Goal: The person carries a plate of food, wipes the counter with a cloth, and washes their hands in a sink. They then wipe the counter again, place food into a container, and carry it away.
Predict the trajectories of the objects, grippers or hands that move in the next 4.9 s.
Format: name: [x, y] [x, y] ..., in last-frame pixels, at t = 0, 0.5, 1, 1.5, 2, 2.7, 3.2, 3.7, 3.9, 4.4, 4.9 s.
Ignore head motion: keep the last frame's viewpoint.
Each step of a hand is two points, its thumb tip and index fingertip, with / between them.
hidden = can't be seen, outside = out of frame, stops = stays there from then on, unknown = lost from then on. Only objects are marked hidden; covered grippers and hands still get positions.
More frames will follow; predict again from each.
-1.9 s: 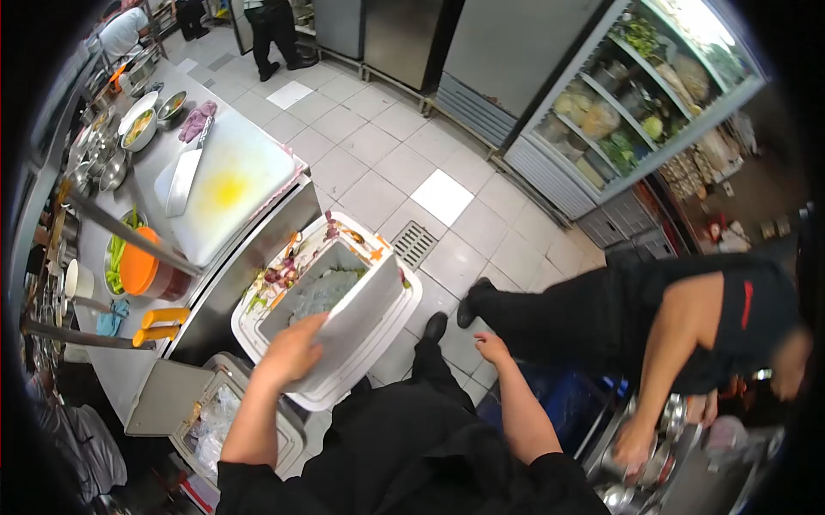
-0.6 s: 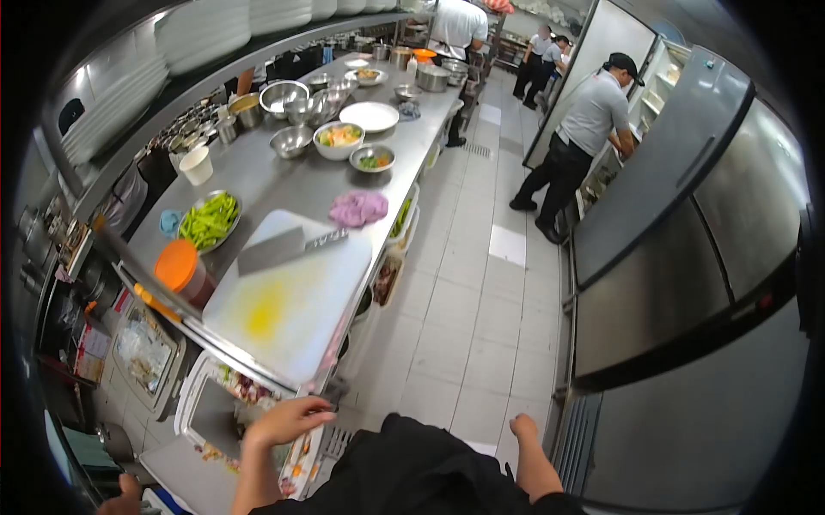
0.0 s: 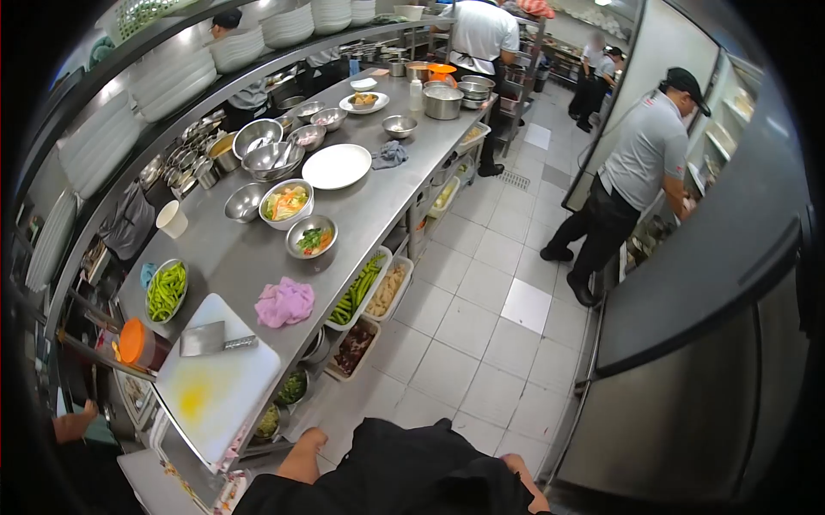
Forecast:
blue-gray cloth: [388, 156] [388, 156] [390, 149] [375, 156] [331, 145] [349, 150] [377, 150] stops
left hand: [328, 434]/[325, 437] [398, 380]/[396, 384] [408, 152]/[401, 143] [385, 150]/[376, 145] [341, 142]/[332, 137] [360, 147]/[350, 140] [394, 145]/[385, 139] stops
right hand: [499, 453]/[498, 455] [538, 322]/[538, 323] [542, 289]/[541, 293] [516, 184]/[515, 187] [510, 181]/[510, 184] [489, 161]/[488, 164] [497, 169]/[498, 173] stops

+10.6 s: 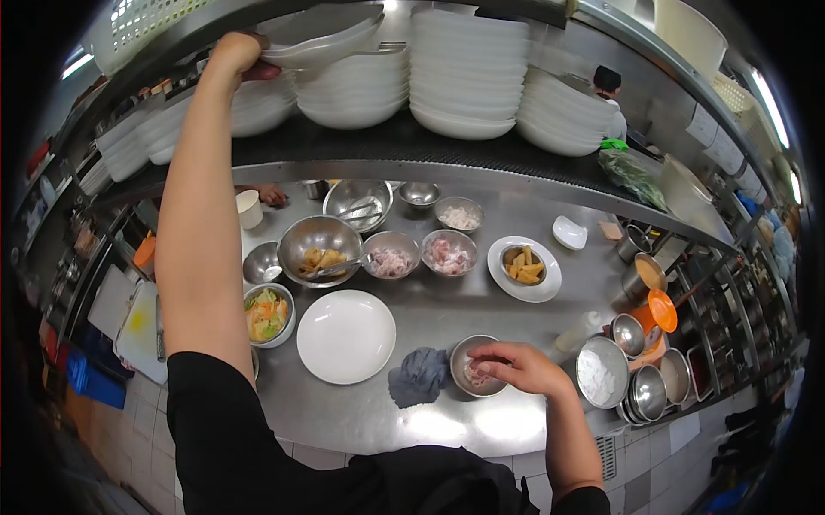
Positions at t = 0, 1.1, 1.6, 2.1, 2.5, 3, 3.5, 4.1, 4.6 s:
empty white square dish: [320, 30] [433, 308] [440, 313] [435, 312] [435, 313] [450, 271] [475, 334] [406, 396] [406, 398]
empty white square dish: [320, 49] [435, 315] [442, 319] [437, 318] [436, 321] [435, 316] stops
left hand: [270, 38]/[273, 45] [402, 312]/[397, 298] [416, 320]/[407, 306] [417, 323]/[405, 313] [413, 326]/[405, 313] [413, 311]/[408, 310] [399, 325]/[394, 315] [206, 38]/[206, 15] [276, 80]/[274, 41]
right hand: [484, 363]/[474, 349] [462, 301]/[468, 300] [466, 303]/[471, 296] [456, 296]/[463, 286] [454, 295]/[460, 287] [482, 258]/[485, 250] [504, 335]/[501, 328] [435, 383]/[437, 376] [436, 393]/[441, 389]

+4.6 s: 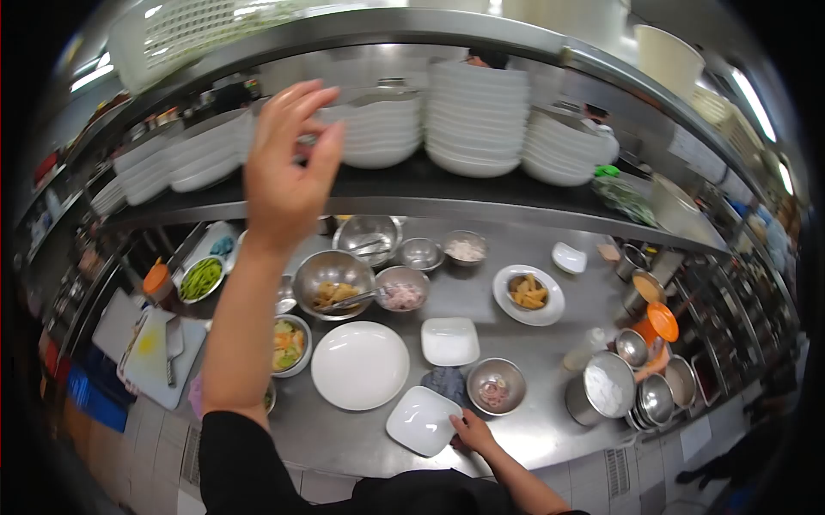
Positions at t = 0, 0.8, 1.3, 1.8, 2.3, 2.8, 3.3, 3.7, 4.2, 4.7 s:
green towel: hidden hidden hidden hidden [150, 78] [142, 161] [174, 321] [433, 418] [414, 417] [378, 390]
left hand: [334, 124]/[333, 88] [546, 309]/[565, 274] [137, 159]/[137, 139] [114, 74]/[110, 80] [137, 62]/[136, 55] [160, 57]/[156, 51] [139, 324]/[134, 291] [339, 407]/[353, 401] [398, 415]/[405, 426] [375, 386]/[399, 391]
right hand: [453, 414]/[457, 412] [497, 435]/[493, 436] [506, 431]/[501, 431] [438, 235]/[439, 225] [266, 218]/[271, 207] [331, 314]/[338, 303] [224, 392]/[246, 333] [420, 410]/[442, 392] [410, 421]/[423, 406] [377, 414]/[391, 378]

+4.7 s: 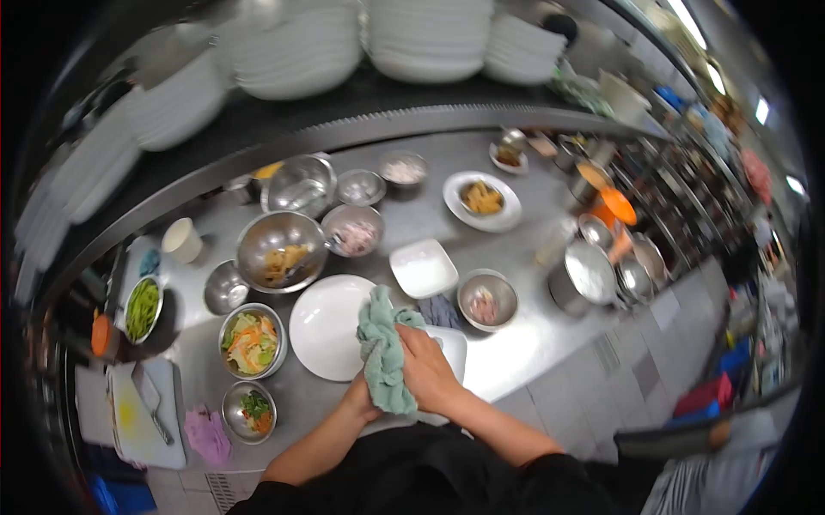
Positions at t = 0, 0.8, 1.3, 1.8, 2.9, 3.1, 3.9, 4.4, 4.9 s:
small steel bowl for sliced onions: [487, 300] [487, 300] [487, 300] [487, 300] [629, 265] [629, 267] [580, 195] [526, 199] [521, 198]
white square dish for red saucy meat: [508, 158] [508, 158] [508, 158] [508, 158] [508, 158] [510, 170] [519, 228] [533, 236] [533, 236]
right hand: [396, 376]/[395, 332] [476, 323]/[470, 286] [502, 321]/[498, 304] [557, 224]/[550, 219] [643, 272]/[644, 277] [644, 275]/[646, 280] [599, 198]/[598, 202] [549, 191]/[550, 189] [544, 191]/[542, 188]

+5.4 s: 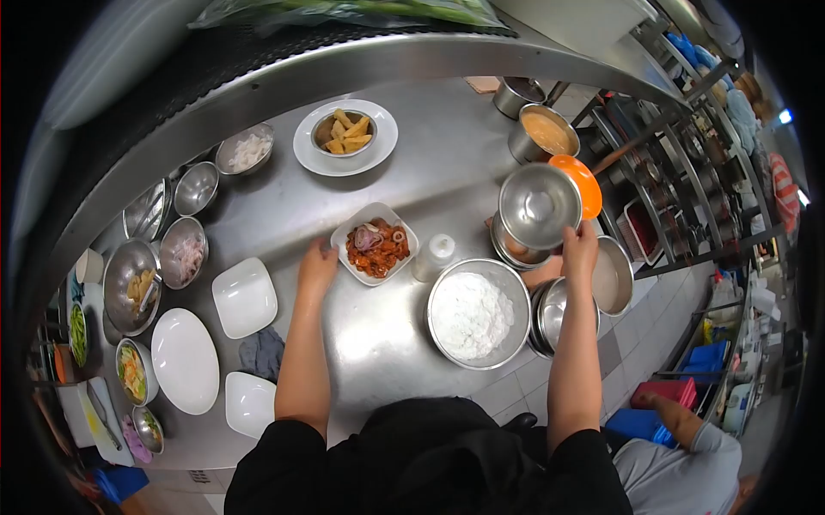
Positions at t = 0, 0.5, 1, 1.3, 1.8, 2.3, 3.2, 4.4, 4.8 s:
small steel bowl for sliced onions: [540, 206] [524, 233] [524, 233] [524, 233] [524, 233] hidden hidden hidden hidden
white square dish for red saucy meat: [375, 245] [354, 226] [532, 318] [635, 391] [653, 410] [680, 405] [730, 346] [753, 315] [753, 315]
left hand: [333, 245]/[326, 239] [315, 229]/[318, 218] [442, 269]/[453, 249] [605, 343]/[601, 343] [593, 351]/[573, 361] [639, 337]/[639, 329] [670, 314]/[665, 313] [693, 315]/[688, 316] [697, 328]/[692, 328]
right hand: [566, 219]/[568, 226] [565, 241]/[569, 231] [543, 338]/[536, 301] [616, 407]/[617, 379] [637, 426]/[637, 415] [665, 421]/[666, 417] [719, 358]/[718, 355] [742, 317]/[741, 316] [702, 312]/[700, 309]

